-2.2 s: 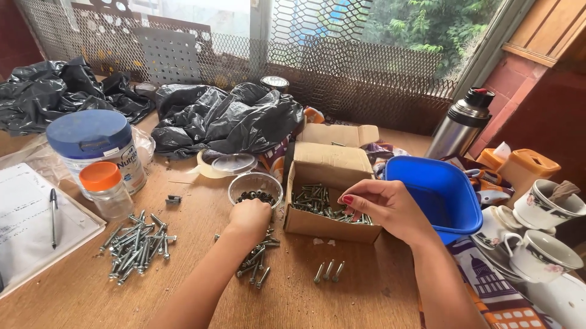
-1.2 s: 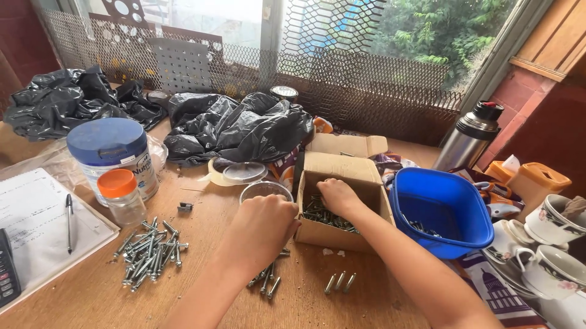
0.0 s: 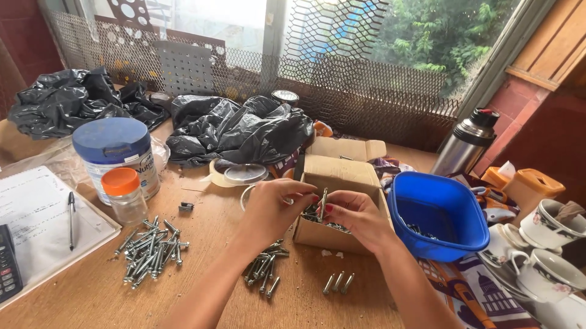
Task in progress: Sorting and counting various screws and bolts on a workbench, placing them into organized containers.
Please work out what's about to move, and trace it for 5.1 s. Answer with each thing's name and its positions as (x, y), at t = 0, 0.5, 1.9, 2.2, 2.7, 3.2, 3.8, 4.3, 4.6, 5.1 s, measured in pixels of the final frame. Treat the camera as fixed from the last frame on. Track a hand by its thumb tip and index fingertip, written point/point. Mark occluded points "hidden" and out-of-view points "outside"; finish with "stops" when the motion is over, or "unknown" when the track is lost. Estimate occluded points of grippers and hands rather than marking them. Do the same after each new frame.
silver hex-head screw: (323, 203) (317, 216) hidden hidden hidden hidden hidden hidden hidden hidden
silver hex-head screw: hidden hidden hidden hidden hidden hidden (366, 182) (349, 212) (313, 266) (297, 265)
left hand: (311, 199)/(316, 190) (321, 206)/(320, 194) (156, 237)/(158, 230) (248, 216)/(251, 206) (322, 198)/(322, 198) (324, 197)/(324, 198) (359, 198)/(359, 184) (339, 220)/(346, 210) (323, 208)/(330, 199) (321, 217)/(324, 212)
right hand: (326, 205)/(319, 202) (319, 215)/(314, 210) (325, 220)/(316, 217) (366, 197)/(359, 192) (382, 190)/(379, 182) (391, 186)/(383, 181) (376, 186)/(370, 179) (359, 214)/(352, 208) (320, 265)/(316, 265) (305, 261)/(298, 262)

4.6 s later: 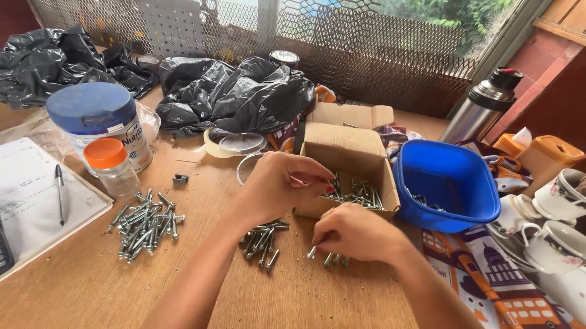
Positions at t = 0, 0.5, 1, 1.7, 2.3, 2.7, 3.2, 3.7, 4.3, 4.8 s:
silver hex-head screw: (313, 250) (295, 248) (281, 243) (276, 263) (276, 263) (276, 263) (276, 263) (276, 263) (276, 263) hidden
long silver screw: (299, 180) (298, 191) hidden hidden (263, 265) (264, 266) (269, 265) hidden hidden hidden
left hand: (325, 188)/(333, 178) (322, 198)/(325, 192) (329, 200)/(329, 195) (293, 211)/(299, 207) (284, 260)/(281, 247) (272, 247)/(274, 250) (271, 250)/(272, 247) (266, 253)/(267, 245) (152, 209)/(161, 207) (301, 265)/(304, 235)
right hand: (320, 247)/(316, 247) (304, 242)/(297, 243) (287, 235)/(282, 237) (314, 213)/(301, 210) (323, 213)/(313, 211) (323, 216)/(313, 215) (322, 217)/(313, 216) (317, 222)/(308, 218) (339, 203)/(332, 198) (358, 196)/(350, 190)

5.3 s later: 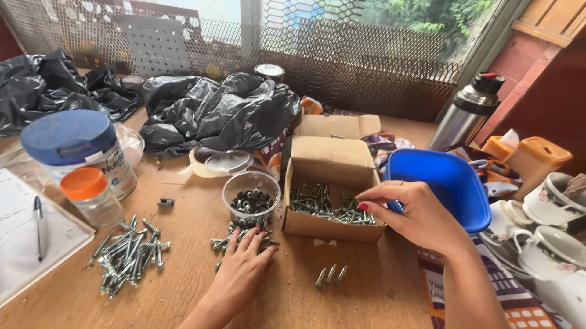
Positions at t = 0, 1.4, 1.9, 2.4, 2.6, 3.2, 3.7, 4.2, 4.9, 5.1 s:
silver hex-head screw: hidden hidden hidden hidden hidden (323, 229) (312, 256) (308, 265) (310, 296) (314, 308)
left hand: (250, 269)/(273, 246) (350, 207)/(344, 210) (359, 200)/(359, 194) (367, 206)/(355, 193) (370, 206)/(358, 197) (330, 219)/(333, 216) (311, 260)/(314, 256) (304, 270)/(308, 264) (290, 276)/(305, 283) (305, 293)/(299, 300)
right hand: (364, 207)/(355, 202) (387, 235)/(373, 228) (389, 234)/(375, 226) (382, 232)/(376, 221) (380, 233)/(376, 219) (381, 221)/(374, 205) (375, 211)/(369, 210) (379, 214)/(374, 218) (374, 197)/(369, 201) (377, 185)/(370, 188)

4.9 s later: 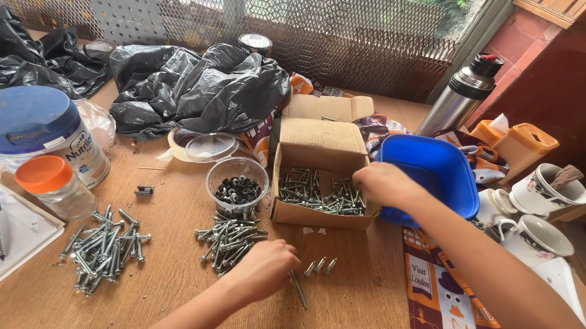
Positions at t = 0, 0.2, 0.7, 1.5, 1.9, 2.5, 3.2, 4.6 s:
silver hex-head screw: (299, 289) (303, 300) (309, 271) (302, 268) (306, 289) (329, 285) (362, 278) (355, 267)
silver hex-head screw: hidden (358, 187) (358, 245) (344, 267) stops
left hand: (279, 269)/(294, 276) (293, 286)/(287, 292) (296, 281)/(301, 278) (291, 274)/(297, 269) (282, 271)/(292, 269) (322, 298)/(329, 300) (337, 285)/(337, 269) (354, 188)/(354, 195)
right hand: (365, 186)/(360, 190) (370, 176)/(362, 179) (370, 242)/(362, 239) (353, 268)/(348, 264) (365, 262)/(356, 249) (356, 275)/(353, 262) (376, 286)/(374, 278) (446, 212)/(440, 199)

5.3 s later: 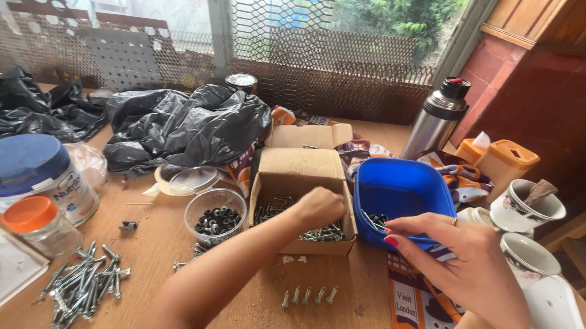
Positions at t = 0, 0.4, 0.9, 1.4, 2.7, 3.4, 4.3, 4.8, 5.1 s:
silver hex-head screw: hidden (285, 232) (271, 291) (271, 297) stops
silver hex-head screw: hidden hidden hidden hidden (318, 214) (307, 251) (296, 313) stops
left hand: (332, 206)/(330, 214) (287, 239)/(285, 238) (271, 295)/(276, 292) (271, 303)/(275, 297) (264, 298)/(269, 287) (298, 276)/(301, 252) (269, 252)/(268, 241) (270, 207)/(270, 211) (278, 201)/(285, 204)
right hand: (395, 241)/(390, 229) (364, 244)/(357, 230) (349, 243)/(343, 234) (338, 219)/(336, 217) (330, 218)/(330, 211) (312, 257)/(304, 251) (300, 309)/(308, 314) (323, 299)/(322, 288) (353, 279)/(352, 265)

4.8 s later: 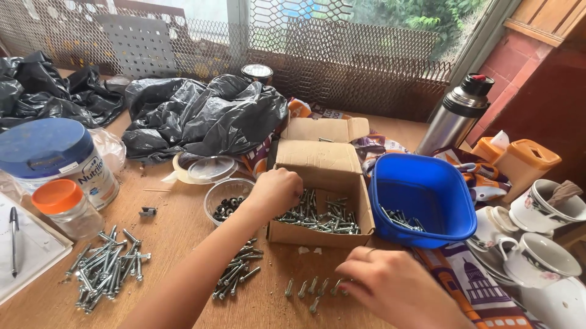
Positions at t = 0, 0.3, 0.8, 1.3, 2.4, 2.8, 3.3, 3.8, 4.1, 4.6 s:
silver hex-head screw: hidden hidden (312, 197) hidden (280, 275) (280, 275) (280, 275) hidden hidden hidden
left hand: (287, 198)/(287, 202) (293, 192)/(299, 195) (307, 193)/(307, 191) (232, 254)/(233, 249) (295, 191)/(299, 192) (288, 192)/(294, 193) (277, 262)/(283, 256) (268, 277)/(272, 276) (223, 251)/(231, 255) (221, 250)/(237, 256)
right hand: (342, 288)/(342, 277) (376, 269)/(374, 256) (386, 282)/(382, 267) (364, 288)/(360, 275) (375, 255)/(374, 245) (374, 256)/(371, 248) (371, 266)/(368, 256) (364, 267)/(360, 255) (362, 266)/(358, 254) (380, 258)/(375, 246)

